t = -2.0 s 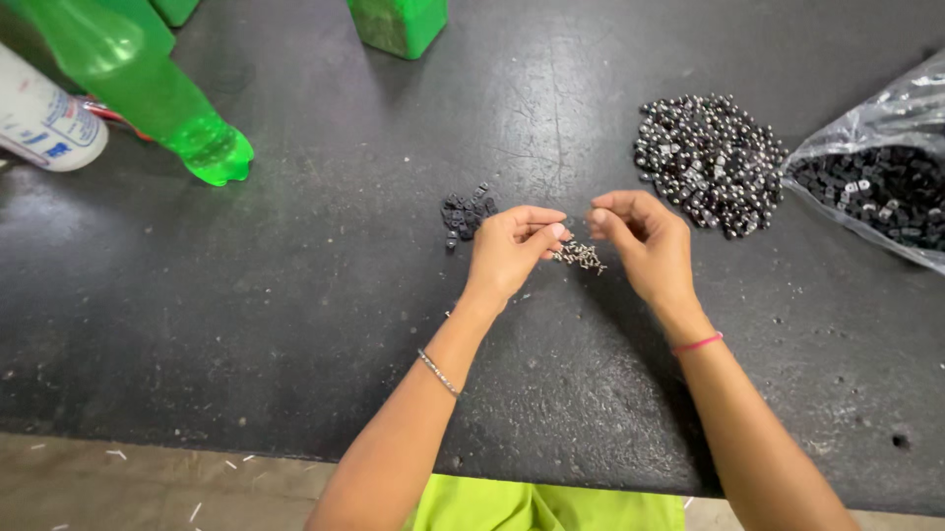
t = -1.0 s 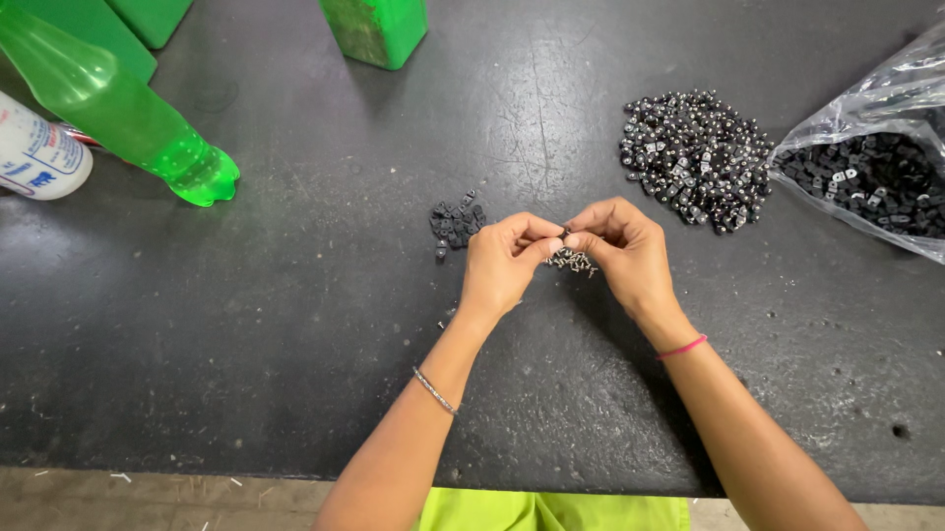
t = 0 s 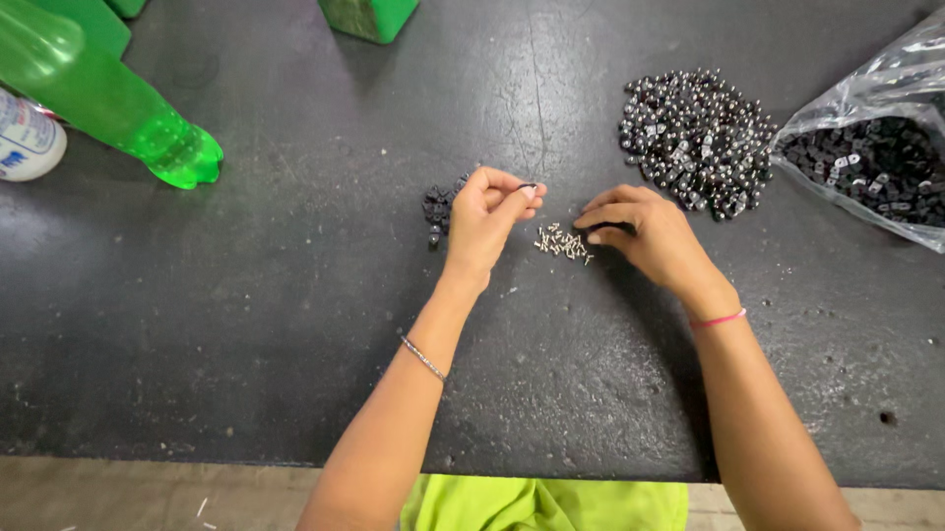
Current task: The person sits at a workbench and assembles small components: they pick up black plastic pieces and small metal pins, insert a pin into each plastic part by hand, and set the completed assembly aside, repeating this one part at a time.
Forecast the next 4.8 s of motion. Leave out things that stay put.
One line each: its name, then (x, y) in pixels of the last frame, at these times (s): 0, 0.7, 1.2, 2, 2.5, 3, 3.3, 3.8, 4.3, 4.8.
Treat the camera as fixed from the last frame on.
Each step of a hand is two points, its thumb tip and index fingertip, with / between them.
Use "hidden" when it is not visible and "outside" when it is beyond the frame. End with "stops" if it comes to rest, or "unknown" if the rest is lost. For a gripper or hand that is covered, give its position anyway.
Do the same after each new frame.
small black plastic piece: (529, 186) (558, 208) (571, 212) (569, 223) hidden hidden hidden hidden hidden hidden
left hand: (526, 190)/(519, 188) (553, 216)/(553, 205) (561, 221)/(560, 214) (560, 225)/(558, 220) (459, 174)/(456, 163) (412, 174)/(408, 167) (413, 181)/(413, 174) (433, 191)/(424, 180) (441, 192)/(435, 179) (440, 196)/(430, 189)
right hand: (592, 243)/(581, 224) (578, 219)/(582, 209) (579, 218)/(585, 212) (572, 225)/(572, 218) (730, 147)/(739, 129) (637, 181)/(632, 171) (621, 200)/(615, 189) (608, 212)/(605, 200) (602, 214)/(601, 201) (579, 234)/(570, 220)

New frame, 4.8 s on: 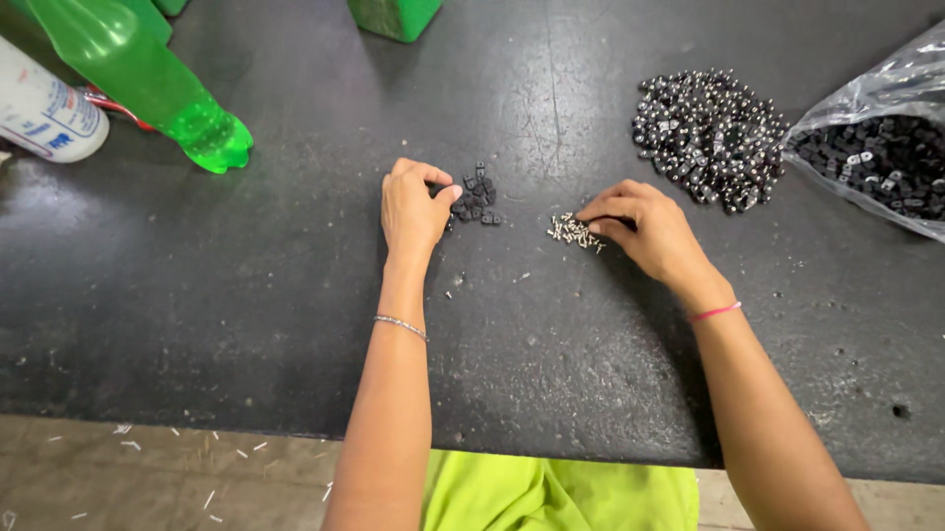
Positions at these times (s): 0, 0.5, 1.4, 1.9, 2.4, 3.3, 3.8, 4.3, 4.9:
small black plastic piece: hidden hidden (550, 199) (575, 210) (582, 214) (556, 194) (562, 200) (580, 207) (585, 215)
small metal pin: hidden hidden (593, 193) (580, 212) hidden hidden hidden hidden hidden
small metal pin: hidden hidden hidden hidden hidden (599, 246) (586, 222) (584, 213) hidden
left hand: (456, 191)/(447, 184) (458, 189)/(445, 182) (549, 206)/(549, 186) (568, 216)/(564, 206) (573, 223)/(573, 213) (553, 198)/(543, 195) (558, 210)/(564, 194) (570, 216)/(570, 212) (577, 222)/(576, 215)
right hand: (591, 229)/(583, 215) (591, 225)/(585, 219) (603, 199)/(600, 188) (585, 214)/(590, 207) (590, 217)/(594, 208) (609, 252)/(603, 234) (601, 217)/(601, 209) (593, 213)/(594, 207) (593, 217)/(595, 205)

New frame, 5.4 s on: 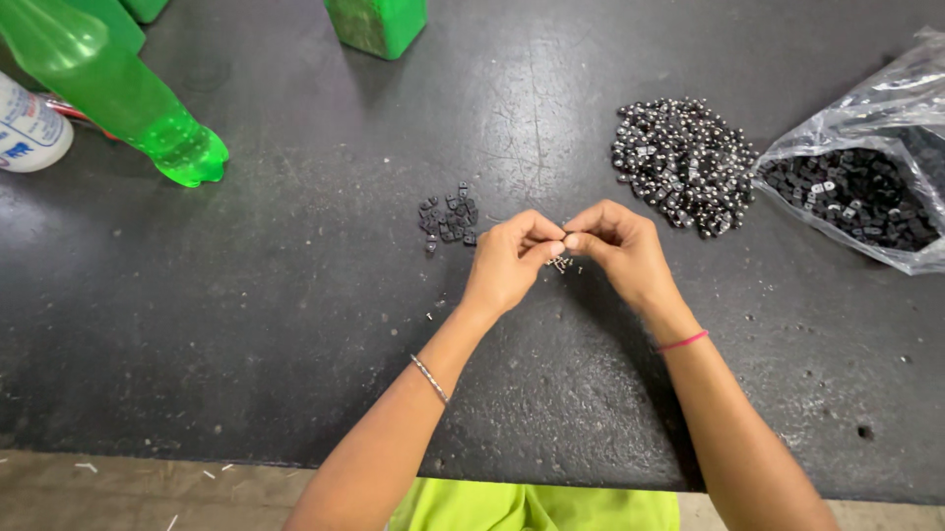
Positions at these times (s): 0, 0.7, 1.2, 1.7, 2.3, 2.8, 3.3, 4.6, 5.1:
small black plastic piece: hidden hidden hidden hidden hidden (526, 222) (569, 241) (496, 186) (540, 217)
small pile of black plastic pieces: (449, 218) (449, 218) (449, 218) (449, 218) (449, 218) (449, 218) (449, 218) (501, 219) (484, 198)
left hand: (558, 244)/(556, 238) (408, 176)/(403, 168) (418, 188)/(416, 180) (452, 200)/(458, 188) (448, 204)/(450, 197) (516, 216)/(517, 214) (559, 236)/(562, 230) (484, 191)/(491, 188) (531, 223)/(536, 209)
right hand: (572, 239)/(573, 232) (660, 185)/(663, 169) (624, 199)/(620, 190) (612, 204)/(615, 184) (636, 193)/(637, 176) (592, 237)/(595, 236) (593, 240)/(594, 241) (591, 236)/(589, 212) (577, 254)/(566, 234)

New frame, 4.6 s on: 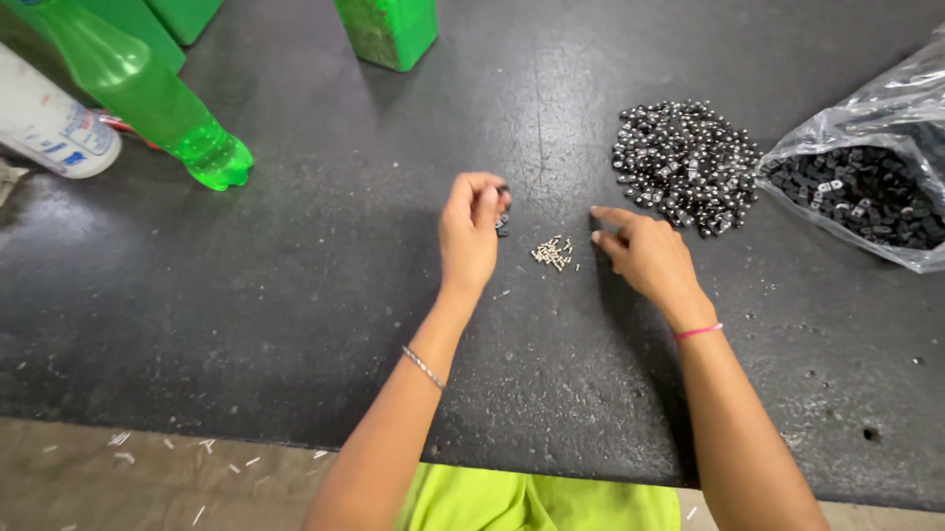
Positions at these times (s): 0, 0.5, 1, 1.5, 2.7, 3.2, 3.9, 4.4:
small black plastic piece: (502, 189) (545, 219) (548, 218) (557, 226) (566, 238) (544, 220) (521, 205) (523, 210)
small pile of black plastic pieces: (501, 218) (484, 199) stops
left hand: (491, 194)/(497, 191) (537, 225)/(542, 212) (539, 225)/(542, 214) (549, 233)/(549, 225) (557, 244)/(559, 238) (534, 223)/(534, 218) (521, 214)/(528, 207) (526, 215)/(533, 213)
right hand: (597, 237)/(595, 214) (582, 255)/(571, 235) (580, 250)/(576, 237) (572, 236)/(577, 229) (576, 238)/(574, 231) (590, 241)/(588, 231) (585, 271)/(578, 264) (585, 255)/(583, 246)

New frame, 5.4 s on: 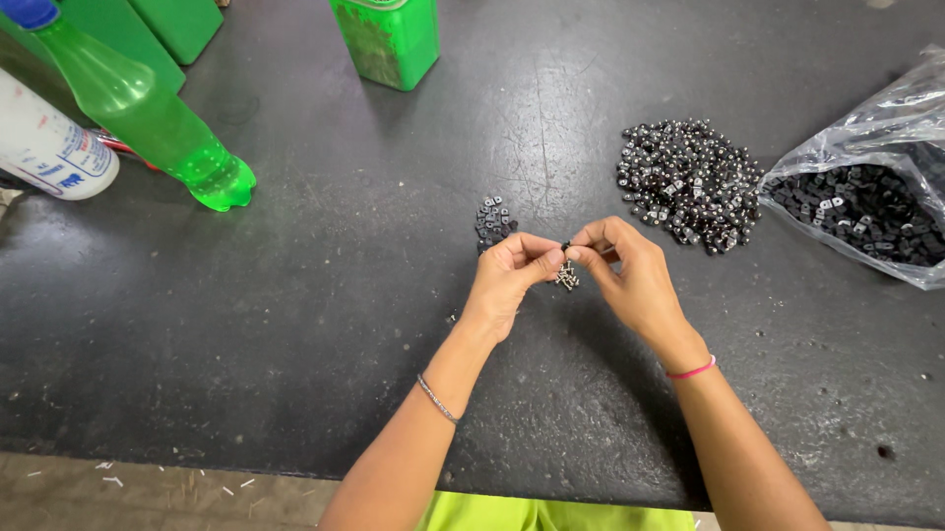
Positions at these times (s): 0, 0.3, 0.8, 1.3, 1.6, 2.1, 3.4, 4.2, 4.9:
small black plastic piece: (565, 248) (570, 255) (576, 253) (565, 240) (551, 234) (571, 251) hidden hidden hidden
left hand: (557, 253)/(557, 250) (563, 263)/(560, 259) (566, 263)/(567, 251) (559, 250)/(563, 237) (546, 239)/(549, 235) (568, 255)/(567, 252) (484, 213)/(481, 204) (506, 239)/(495, 233) (497, 235)/(486, 237)
right hand: (573, 251)/(583, 245) (579, 254)/(579, 247) (580, 247)/(578, 247) (577, 250)/(570, 250) (577, 246)/(578, 245) (577, 246)/(579, 246) (698, 191)/(701, 190) (599, 251)/(598, 239) (575, 262)/(566, 250)

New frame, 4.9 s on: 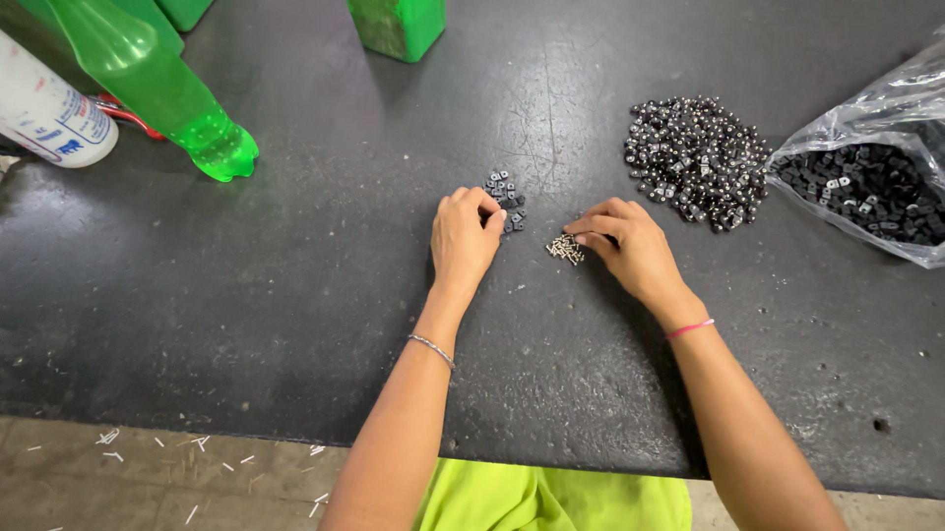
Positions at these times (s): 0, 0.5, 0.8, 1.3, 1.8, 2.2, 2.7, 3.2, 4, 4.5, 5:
small black plastic piece: hidden hidden (544, 210) (563, 225) (563, 228) (574, 233) (564, 221) (535, 207) (527, 193) (522, 184) (540, 200)
left hand: (501, 213)/(490, 215) (507, 202)/(494, 208) (547, 219)/(544, 206) (560, 233)/(555, 225) (561, 236)/(554, 230) (572, 240)/(567, 234) (558, 227)/(556, 221) (525, 200)/(524, 198) (522, 195)/(525, 181) (520, 195)/(523, 185) (540, 210)/(538, 199)
right hand: (579, 241)/(570, 228) (569, 234)/(572, 228) (579, 220)/(586, 213) (570, 230)/(579, 224) (573, 230)/(570, 221) (586, 232)/(582, 228) (573, 225)/(571, 224) (572, 234)/(573, 227) (603, 220)/(601, 214) (588, 234)/(577, 215) (576, 238)/(563, 223)

